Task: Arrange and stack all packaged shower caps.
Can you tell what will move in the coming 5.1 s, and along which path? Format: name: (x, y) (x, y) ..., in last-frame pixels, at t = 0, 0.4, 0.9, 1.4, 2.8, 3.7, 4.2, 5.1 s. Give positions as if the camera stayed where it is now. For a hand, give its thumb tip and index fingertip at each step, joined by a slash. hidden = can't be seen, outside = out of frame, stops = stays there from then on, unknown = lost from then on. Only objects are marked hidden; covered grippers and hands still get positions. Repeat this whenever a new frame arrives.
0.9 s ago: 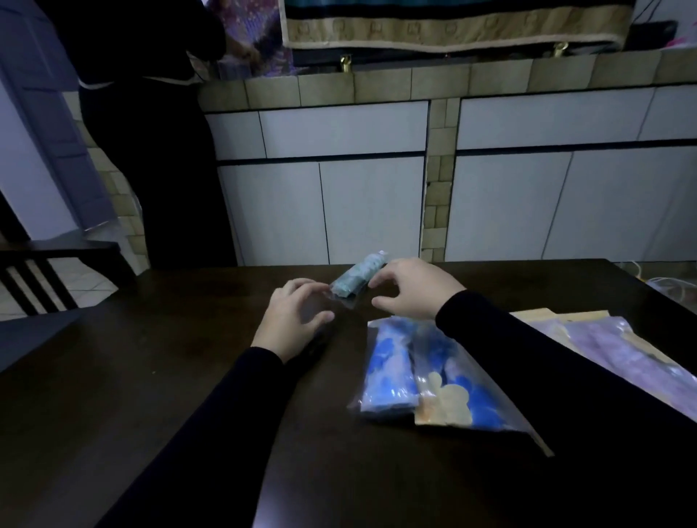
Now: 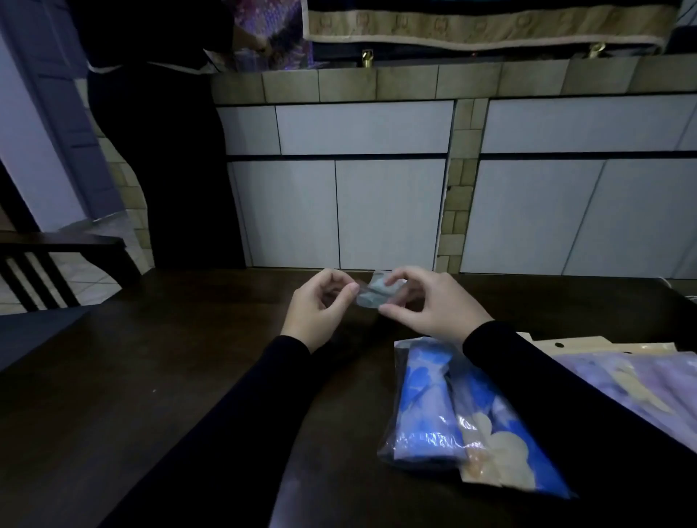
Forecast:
green shower cap in clear packet: (380, 290) (383, 296) (399, 301) (381, 265) (390, 262) (378, 266) (383, 328) (416, 407)
left hand: (356, 287)/(355, 291) (364, 283)/(364, 288) (390, 306)/(377, 310) (375, 291)/(378, 285) (375, 291)/(374, 290) (370, 287)/(356, 272) (384, 374)/(378, 335) (468, 496)/(421, 397)
right hand: (380, 311)/(386, 294) (388, 300)/(397, 314) (395, 312)/(401, 334) (392, 282)/(394, 280) (395, 306)/(388, 284) (381, 287)/(387, 306) (417, 323)/(416, 340) (581, 434)/(619, 385)

